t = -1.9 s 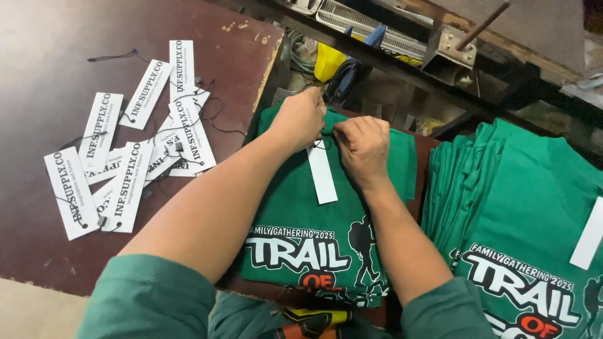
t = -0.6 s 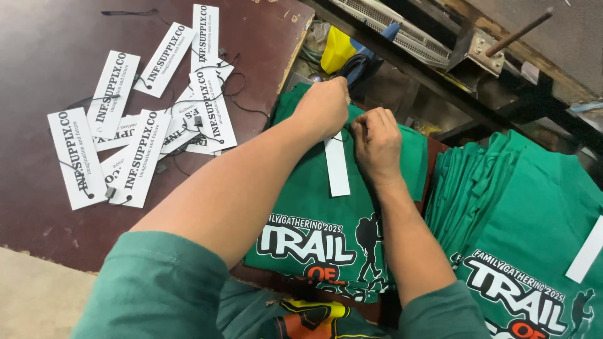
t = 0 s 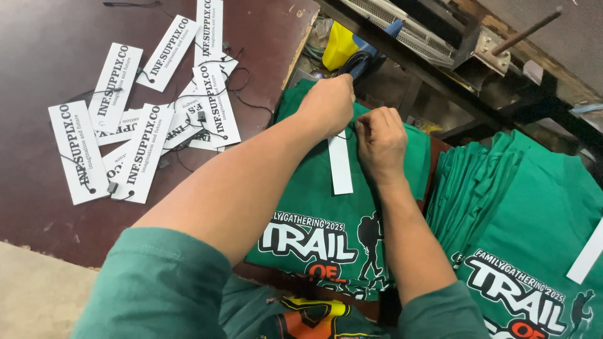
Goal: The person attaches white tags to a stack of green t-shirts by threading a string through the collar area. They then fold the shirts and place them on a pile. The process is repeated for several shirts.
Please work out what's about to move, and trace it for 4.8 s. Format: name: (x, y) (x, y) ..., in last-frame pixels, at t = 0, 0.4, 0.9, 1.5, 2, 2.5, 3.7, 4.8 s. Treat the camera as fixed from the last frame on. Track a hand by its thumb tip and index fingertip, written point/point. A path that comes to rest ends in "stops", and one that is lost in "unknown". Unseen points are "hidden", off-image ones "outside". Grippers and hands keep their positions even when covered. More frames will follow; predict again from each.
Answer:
left hand: (346, 92)/(346, 96) (346, 93)/(346, 94) (346, 95)/(346, 98) (361, 103)/(359, 109) (360, 117)/(365, 107) (363, 123)/(359, 118) (352, 109)/(350, 109) (352, 112)/(349, 115)
right hand: (359, 120)/(361, 122) (358, 121)/(362, 124) (367, 123)/(371, 118) (369, 113)/(366, 108) (366, 117)/(373, 114) (367, 118)/(376, 112) (365, 126)/(365, 126) (368, 123)/(369, 128)

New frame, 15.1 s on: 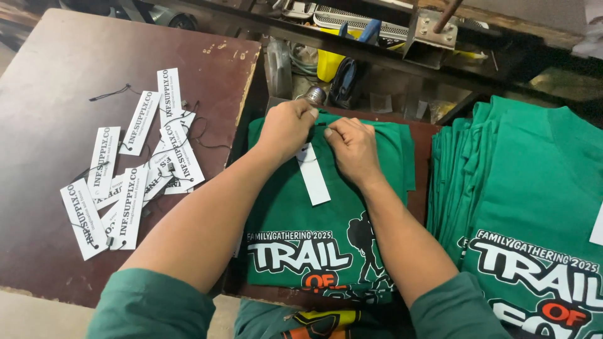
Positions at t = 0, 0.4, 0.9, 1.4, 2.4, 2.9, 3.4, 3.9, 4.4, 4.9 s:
left hand: (311, 113)/(314, 117) (311, 122)/(310, 126) (314, 121)/(315, 125) (311, 122)/(311, 123) (315, 124)/(314, 128) (315, 125)/(316, 126) (317, 128)/(315, 129) (319, 130)/(313, 129) (307, 105)/(309, 110) (312, 124)/(313, 126)

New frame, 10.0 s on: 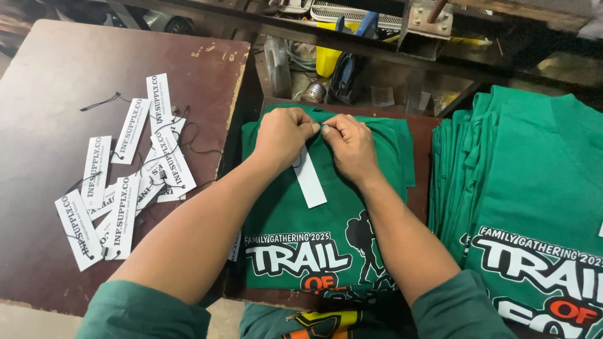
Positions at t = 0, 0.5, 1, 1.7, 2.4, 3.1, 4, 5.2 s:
white hang tag with black string: (308, 178) (309, 179) (311, 179) (313, 176) (312, 175) (320, 158) (320, 158) (329, 160)
left hand: (311, 126)/(311, 131) (315, 129)/(314, 129) (315, 126)/(312, 126) (311, 126)/(312, 129) (301, 111)/(298, 110) (307, 124)/(309, 119) (341, 97)/(330, 85) (367, 279)/(366, 275)
right hand: (323, 127)/(323, 131) (328, 126)/(325, 127) (333, 124)/(331, 127) (327, 131)/(324, 130) (344, 119)/(340, 123) (449, 127)/(452, 130) (422, 158)/(427, 158) (437, 195)/(420, 158)

